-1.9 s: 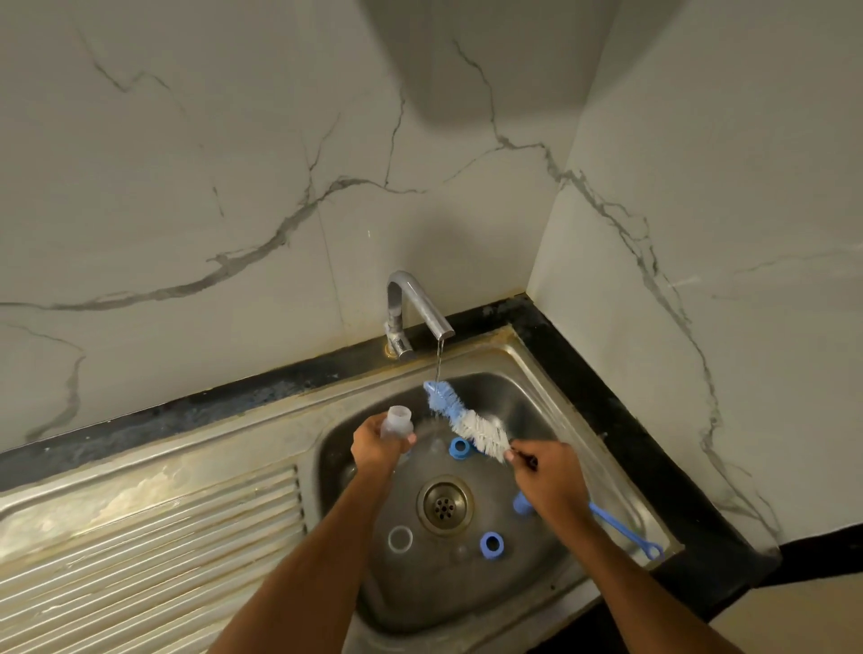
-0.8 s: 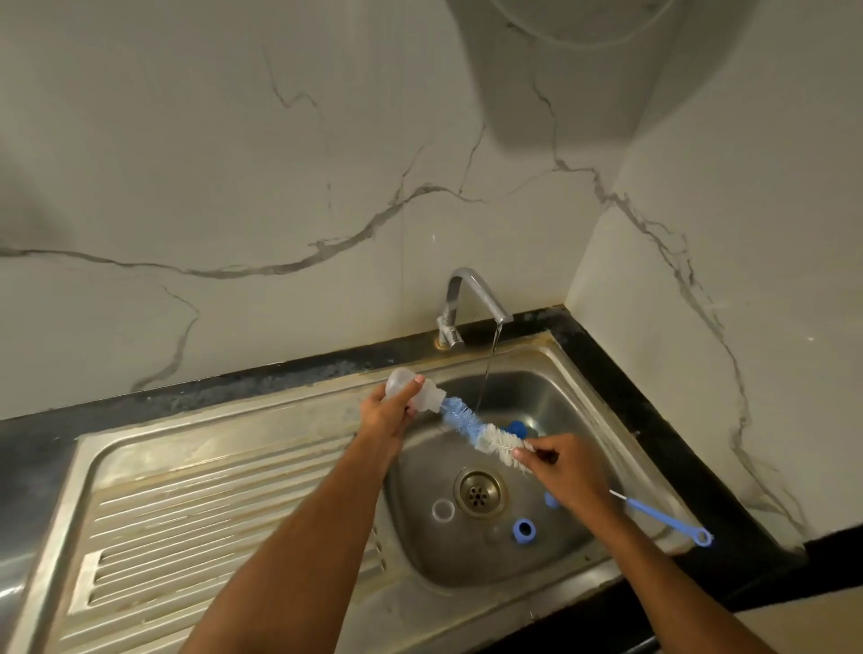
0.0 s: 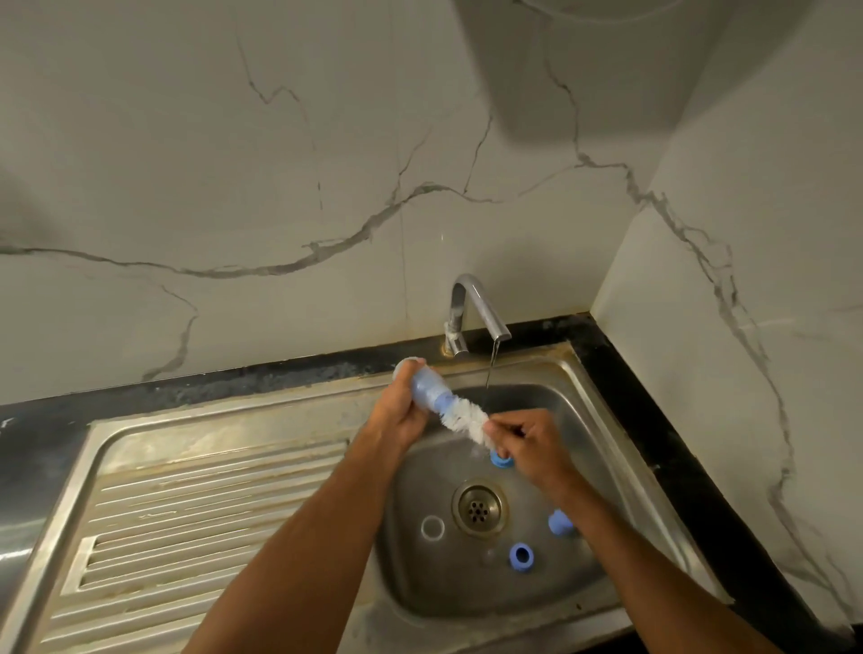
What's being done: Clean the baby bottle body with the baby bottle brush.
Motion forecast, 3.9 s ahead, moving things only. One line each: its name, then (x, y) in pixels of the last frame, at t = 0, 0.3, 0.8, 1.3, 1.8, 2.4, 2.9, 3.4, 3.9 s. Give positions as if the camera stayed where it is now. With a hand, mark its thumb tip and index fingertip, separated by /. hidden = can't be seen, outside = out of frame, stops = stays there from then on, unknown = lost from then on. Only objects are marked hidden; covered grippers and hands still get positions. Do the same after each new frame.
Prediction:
clear baby bottle body: (423, 384) (425, 373) (430, 375) (440, 378) (416, 358) (420, 357) (425, 354) (417, 351) (413, 351)
left hand: (431, 361)/(432, 371) (435, 351)/(429, 359) (437, 355)/(434, 359) (443, 363)/(441, 361) (430, 338)/(425, 340) (420, 330)/(429, 338) (415, 329)/(432, 345) (418, 326)/(428, 342) (411, 328)/(420, 345)
right hand: (484, 425)/(481, 439) (477, 425)/(467, 433) (482, 424)/(474, 436) (485, 428)/(479, 429) (486, 420)/(478, 434) (488, 416)/(479, 427) (477, 414)/(471, 409) (483, 417)/(475, 428) (481, 419)/(473, 429)

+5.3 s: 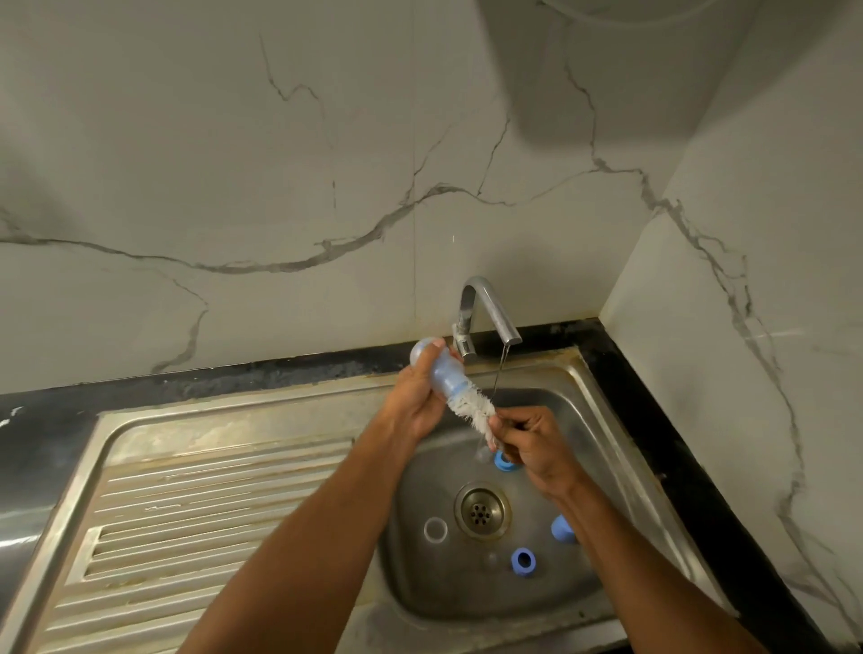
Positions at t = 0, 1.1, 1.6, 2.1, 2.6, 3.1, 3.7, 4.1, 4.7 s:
clear baby bottle body: (440, 368) (417, 375) (433, 377) (433, 372) (420, 373) (412, 369) (412, 377) (412, 373) (432, 388)
blue and white bottle brush: (475, 409) (465, 397) (461, 376) (460, 369) (457, 377) (451, 390) (451, 394) (449, 398) (449, 385)
left hand: (445, 341)/(444, 349) (424, 361)/(408, 373) (436, 367)/(423, 367) (438, 366)/(436, 365) (437, 365)/(423, 361) (424, 359)/(421, 362) (425, 360)/(421, 365) (428, 360)/(429, 360) (408, 347)/(442, 358)
right hand: (492, 423)/(482, 426) (472, 419)/(470, 409) (469, 398)/(468, 397) (472, 393)/(470, 388) (465, 404)/(467, 396) (457, 416)/(457, 410) (455, 419)/(456, 418) (451, 431)/(452, 425) (470, 413)/(466, 413)

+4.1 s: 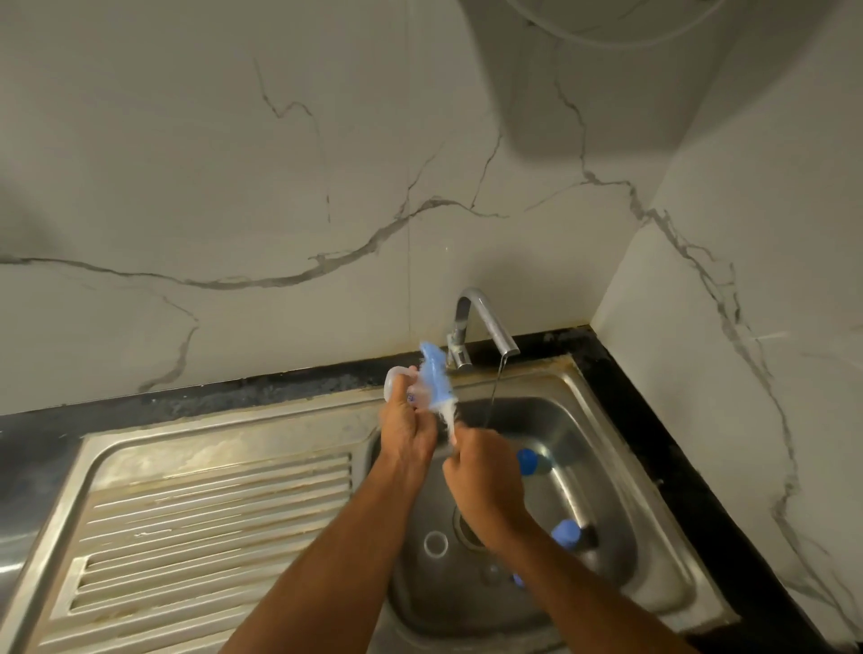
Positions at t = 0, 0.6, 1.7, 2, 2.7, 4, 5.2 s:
clear baby bottle body: (410, 387) (431, 403) (425, 407) (424, 404) (431, 403) (437, 407) (458, 412)
blue and white bottle brush: (448, 413) (448, 400) (446, 408) (454, 409) (440, 418) (472, 390) (483, 403)
left hand: (426, 374)/(426, 374) (405, 362)/(439, 372) (401, 374)/(434, 383) (390, 378)/(427, 384) (404, 379)/(438, 386) (446, 398)/(455, 386) (463, 425)/(462, 399)
right hand: (451, 446)/(452, 439) (470, 427)/(466, 428) (463, 437)/(460, 437) (471, 437)/(467, 438) (458, 446)/(456, 445) (483, 409)/(486, 427) (498, 427)/(498, 444)

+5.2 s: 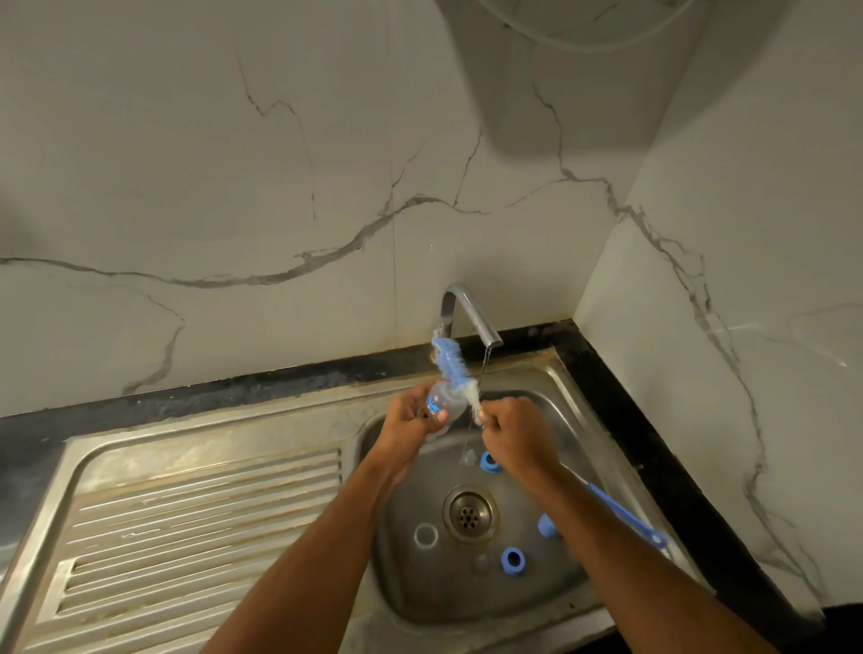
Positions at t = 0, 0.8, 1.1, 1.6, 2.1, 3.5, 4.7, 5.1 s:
clear baby bottle body: (445, 403) (437, 405) (470, 402) (480, 395) (485, 394) (478, 397) (473, 385) (486, 399)
blue and white bottle brush: (469, 394) (495, 426) (558, 430) (568, 436) (563, 438) (558, 444) (555, 445) (552, 447)
left hand: (450, 415)/(449, 391) (427, 379)/(444, 392) (472, 383)/(477, 394) (480, 361)/(479, 387) (479, 383)/(480, 394) (493, 416)/(470, 384) (497, 407)/(473, 377) (496, 415)/(473, 385)
right hand: (483, 416)/(484, 433) (506, 445)/(508, 466) (573, 448)/(569, 470) (581, 454)/(575, 471) (578, 454)/(575, 469) (561, 458)/(568, 473) (562, 474)/(568, 485) (558, 477)/(569, 481)

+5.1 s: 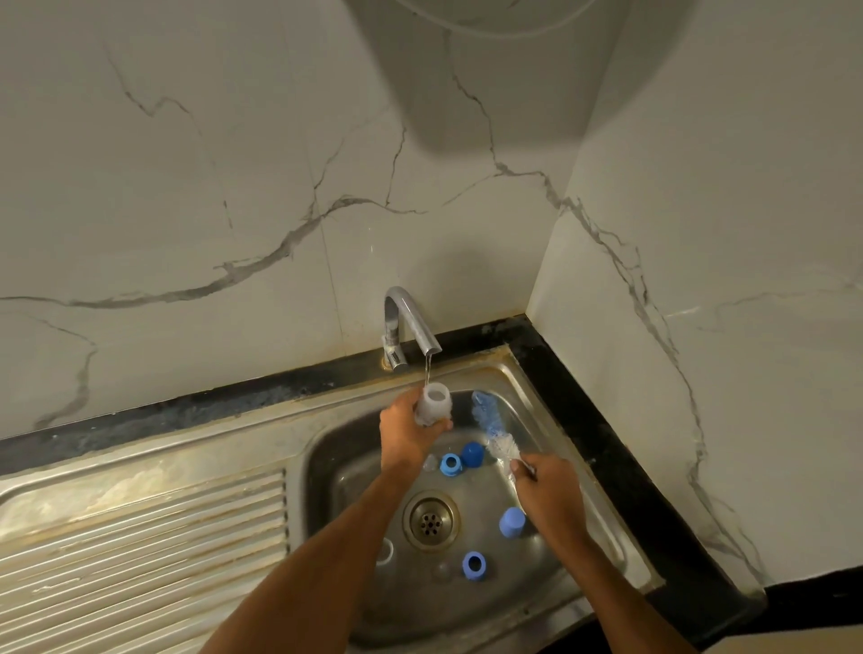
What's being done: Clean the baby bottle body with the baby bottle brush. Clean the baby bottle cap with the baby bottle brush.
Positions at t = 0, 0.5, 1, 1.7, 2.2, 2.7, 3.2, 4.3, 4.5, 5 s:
clear baby bottle body: (433, 405) (434, 404) (399, 436) (336, 447) (166, 497) (112, 534) (116, 534) (93, 555) stops
blue and white bottle brush: (503, 448) (501, 449) (467, 472) (390, 499) (239, 518) (193, 533) (206, 534) (420, 488) (465, 483) (485, 462)
left hand: (444, 421)/(420, 391) (452, 419)/(427, 394) (420, 438)/(385, 419) (350, 465)/(315, 425) (172, 521)/(122, 489) (111, 563)/(62, 528) (123, 554)/(62, 525) (357, 485)/(341, 452) (396, 484)/(396, 459) (426, 456)/(421, 441)
right hand: (509, 479)/(522, 481) (513, 466)/(516, 476) (479, 483)/(488, 505) (405, 509)/(408, 536) (255, 527)/(261, 547) (208, 541)/(216, 559) (216, 544)/(225, 555) (433, 500)/(435, 521) (478, 495)/(482, 517) (495, 470)/(495, 483)

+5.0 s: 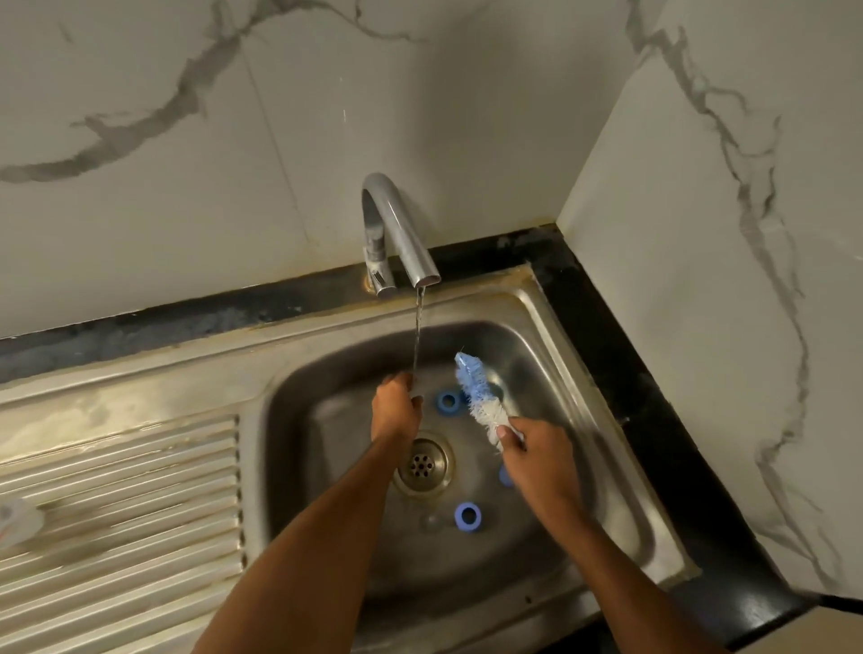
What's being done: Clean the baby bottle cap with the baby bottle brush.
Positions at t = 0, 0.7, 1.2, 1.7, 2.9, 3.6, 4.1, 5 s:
blue and white bottle brush: (491, 417) (491, 413) (462, 423) (496, 447) (416, 434) (428, 415) (422, 419) (434, 437)
clear baby bottle nipple: (415, 397) (404, 390) (377, 388) (424, 346) (367, 362) (382, 337) (373, 344) (370, 373)
left hand: (418, 398)/(413, 379) (392, 395)/(402, 388) (360, 391)/(372, 379) (422, 354)/(428, 345) (371, 378)/(384, 361) (374, 346)/(387, 336) (367, 354)/(379, 348) (373, 370)/(380, 383)
right hand: (502, 428)/(501, 443) (502, 424)/(500, 439) (475, 435)/(477, 455) (507, 461)/(508, 490) (435, 445)/(429, 456) (445, 432)/(435, 435) (440, 430)/(430, 437) (452, 439)/(449, 459)

